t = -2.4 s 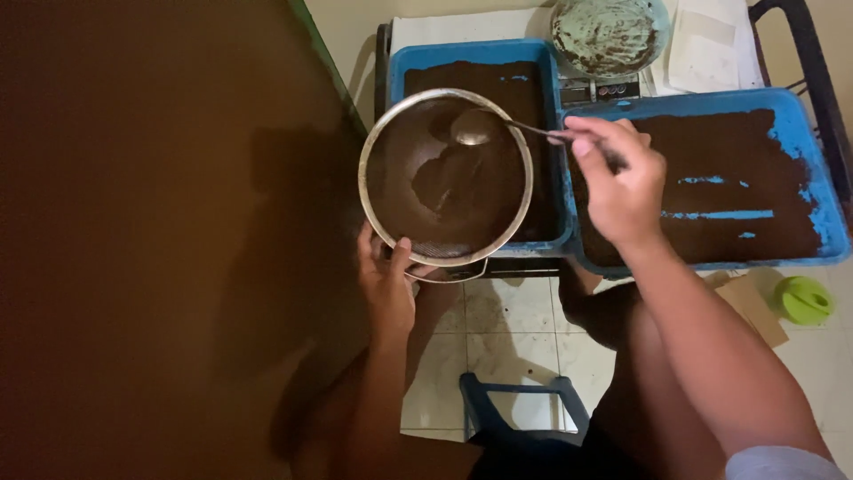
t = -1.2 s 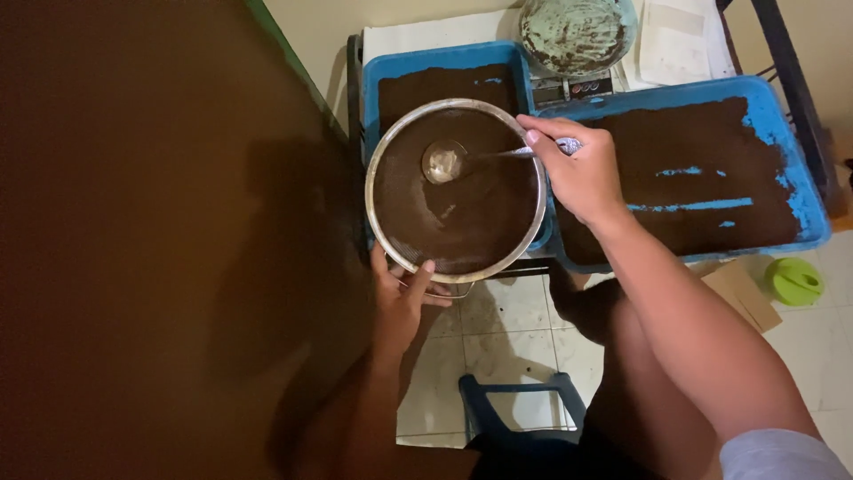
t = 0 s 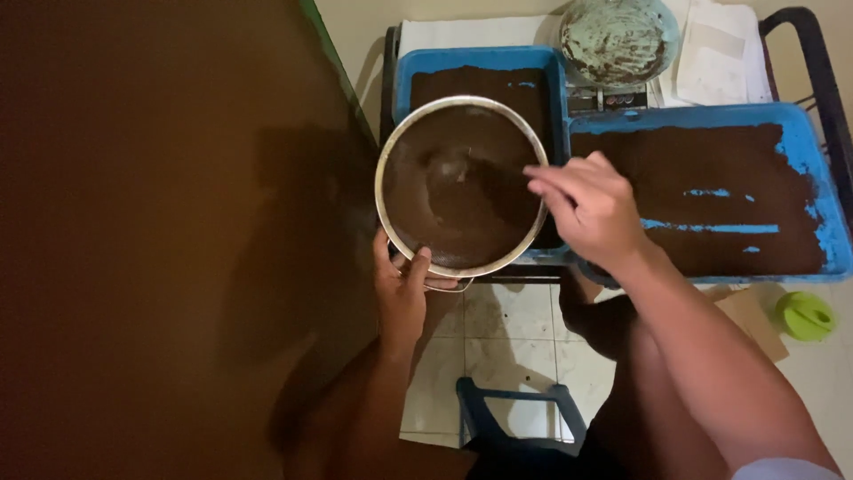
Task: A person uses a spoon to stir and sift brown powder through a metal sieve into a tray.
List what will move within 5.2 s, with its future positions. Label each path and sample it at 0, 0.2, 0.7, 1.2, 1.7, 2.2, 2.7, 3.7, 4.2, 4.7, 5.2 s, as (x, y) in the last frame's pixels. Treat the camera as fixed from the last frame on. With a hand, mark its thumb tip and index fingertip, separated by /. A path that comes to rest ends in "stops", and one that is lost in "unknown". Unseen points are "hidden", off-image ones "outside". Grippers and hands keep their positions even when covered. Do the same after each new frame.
round metal sieve: (461, 187) (460, 186) (453, 180) (448, 182) (479, 192) (459, 185) (476, 194) (488, 203) (464, 194) (483, 200) (451, 183)
long metal spoon: (509, 171) (509, 182) (503, 178) (512, 169) (532, 159) (556, 167) (535, 131) (509, 173) (560, 157) (527, 147) (526, 194)
left hand: (420, 251)/(383, 223) (419, 250)/(382, 224) (412, 247)/(376, 226) (412, 247)/(377, 225) (427, 253)/(395, 223) (417, 249)/(383, 221) (426, 255)/(393, 222) (433, 258)/(404, 224) (414, 250)/(381, 219) (429, 255)/(399, 221) (410, 246)/(376, 219)
right hand: (531, 184)/(527, 173) (520, 188)/(518, 185) (516, 187)/(516, 182) (532, 184)/(526, 176) (556, 161)/(548, 160) (596, 159)/(587, 165) (569, 147)/(559, 140) (541, 178)/(531, 172) (596, 161)/(592, 159) (556, 160)/(548, 151) (553, 191)/(548, 195)

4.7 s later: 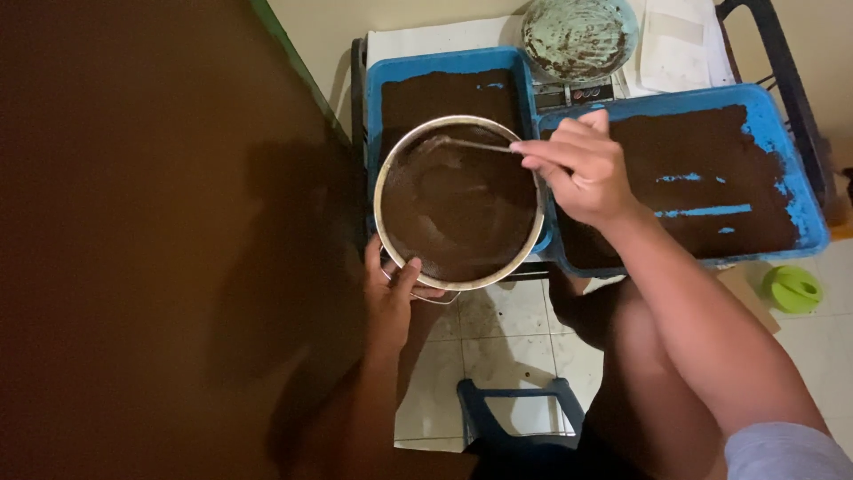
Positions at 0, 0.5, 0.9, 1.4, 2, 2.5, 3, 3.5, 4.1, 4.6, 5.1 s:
round metal sieve: (458, 203) (425, 188) (429, 187) (426, 184) (423, 186) (425, 186) (433, 188) (432, 155) (411, 106) (406, 117) (394, 115)
long metal spoon: (493, 148) (496, 195) (491, 150) (487, 142) (461, 185) (507, 130) (484, 146) (504, 119) (595, 68) (544, 182) (513, 121)
left hand: (409, 262)/(378, 230) (389, 254)/(354, 230) (396, 257)/(356, 234) (393, 256)/(355, 233) (390, 253)/(355, 233) (392, 252)/(356, 233) (399, 250)/(360, 228) (400, 216)/(361, 203) (369, 165)/(336, 145) (362, 169)/(347, 156) (347, 164)/(326, 152)
right hand: (522, 159)/(514, 150) (522, 190)/(518, 193) (519, 164)/(509, 154) (519, 159)/(509, 148) (485, 202)/(479, 188) (533, 155)/(524, 139) (511, 167)/(502, 153) (526, 141)/(518, 127) (658, 86)/(631, 76) (560, 174)/(555, 180) (528, 126)/(521, 125)

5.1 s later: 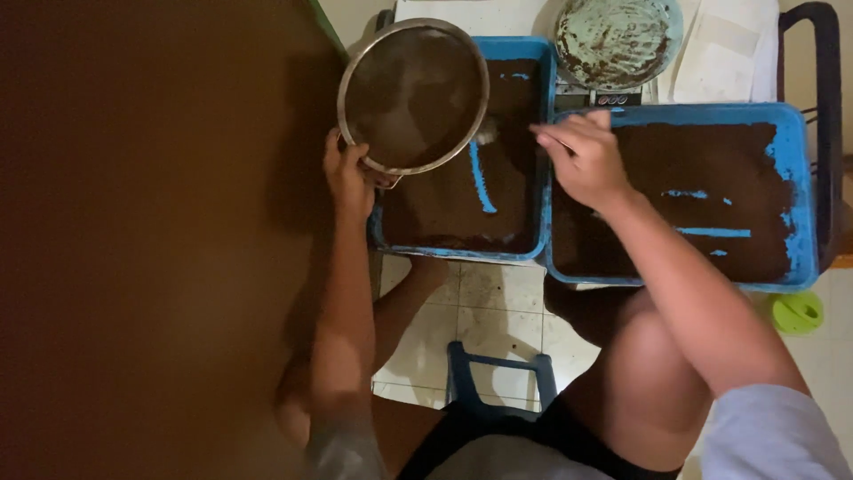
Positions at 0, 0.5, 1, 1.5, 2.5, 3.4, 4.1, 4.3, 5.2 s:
long metal spoon: (525, 129) (495, 148) (539, 196) (485, 225) (442, 216) (519, 182) (548, 136) (546, 161) (550, 130)
right hand: (539, 137)/(533, 134) (504, 157)/(504, 160) (566, 197)/(557, 199) (499, 232)/(486, 229) (465, 196)/(455, 206) (557, 173)/(540, 182) (578, 140)/(570, 138) (580, 164)/(573, 157) (586, 132)/(582, 131)

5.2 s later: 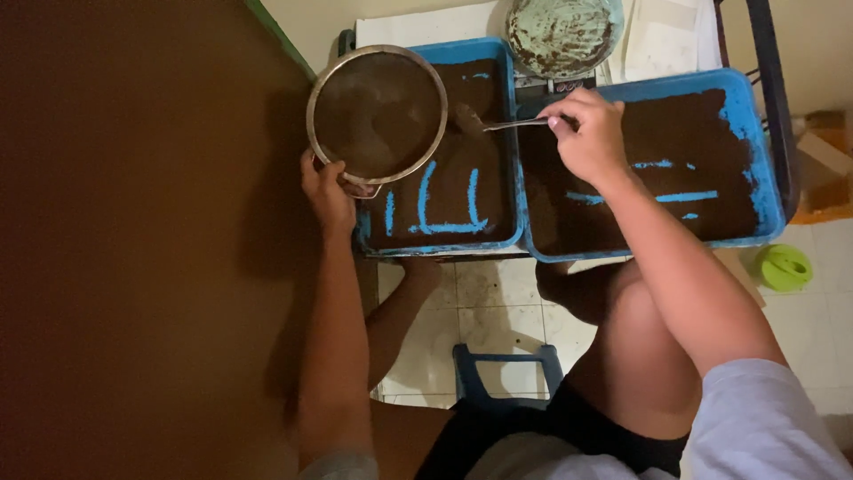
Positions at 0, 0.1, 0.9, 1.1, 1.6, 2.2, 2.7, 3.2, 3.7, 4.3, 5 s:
round metal sieve: (377, 115) (378, 116) (382, 107) (381, 114) (379, 119) (384, 117) (390, 127) stops
long metal spoon: (514, 124) (519, 134) (535, 133) (536, 143) (556, 155) (547, 169) (565, 164) (579, 134) (498, 121) (471, 126) (495, 148)
left hand: (340, 162)/(321, 145) (335, 160)/(317, 144) (341, 151)/(334, 133) (343, 162)/(328, 141) (345, 163)/(325, 143) (344, 156)/(326, 138) (350, 166)/(337, 141) (355, 170)/(341, 138) (352, 168)/(341, 139) (356, 162)/(339, 140) (338, 164)/(324, 145)
right hand: (548, 121)/(543, 121) (550, 129)/(547, 129) (559, 158)/(562, 143) (559, 163)/(563, 154) (586, 173)/(582, 174) (577, 184)/(576, 184) (597, 185)/(594, 184) (621, 143)/(632, 137) (530, 134)/(526, 119) (499, 163)/(494, 144) (505, 178)/(498, 167)

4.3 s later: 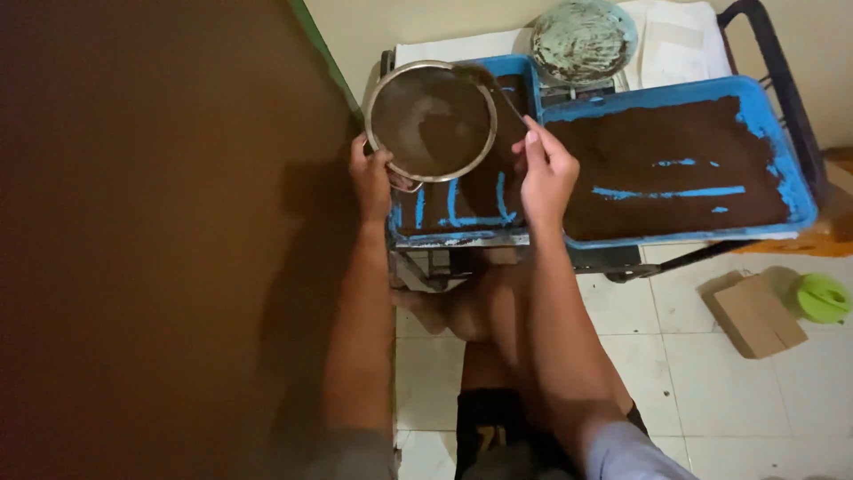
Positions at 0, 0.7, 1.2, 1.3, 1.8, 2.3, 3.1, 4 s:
round metal sieve: (431, 121) (429, 121) (424, 120) (425, 122) (433, 123) (437, 129) (442, 133) (442, 135)
long metal spoon: (507, 101) (525, 136) (515, 140) (533, 134) (535, 136) (530, 134) (542, 132) (561, 92)
left hand: (392, 152)/(377, 134) (374, 154)/(363, 137) (373, 158)/(364, 141) (374, 158)/(365, 143) (379, 159)/(370, 139) stops
right hand: (532, 137)/(528, 120) (535, 163)/(527, 154) (534, 163)/(523, 155) (543, 160)/(536, 151) (549, 150)/(538, 146) (556, 134)/(541, 156) (566, 134)/(553, 154) (582, 139)/(565, 134)

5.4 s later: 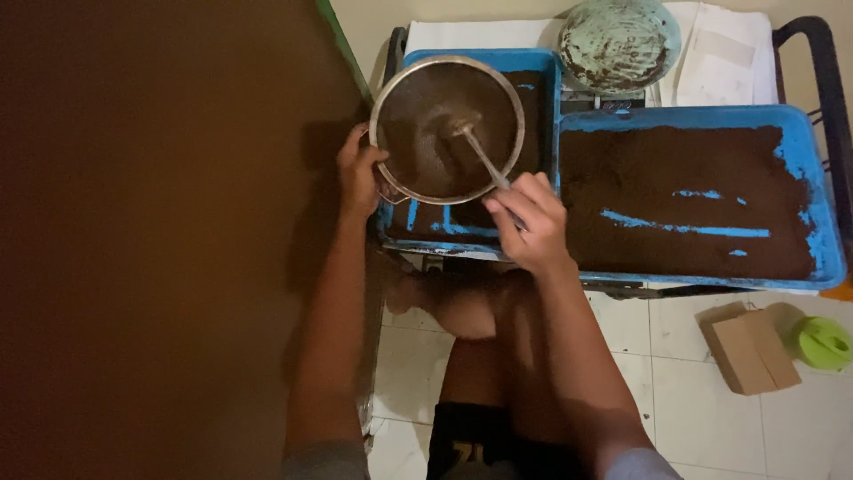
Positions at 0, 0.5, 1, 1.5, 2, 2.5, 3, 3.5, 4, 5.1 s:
long metal spoon: (488, 164) (492, 157) (486, 171) (496, 165) (500, 163) (490, 174) (512, 162) (490, 167) (504, 163) (470, 184)
right hand: (487, 200)/(489, 207) (491, 200)/(491, 205) (483, 197)/(486, 203) (491, 197)/(486, 199) (505, 186)/(505, 194) (484, 187)/(489, 192) (503, 177)/(507, 182) (482, 183)/(485, 186) (494, 182)/(494, 184) (469, 201)/(469, 201)

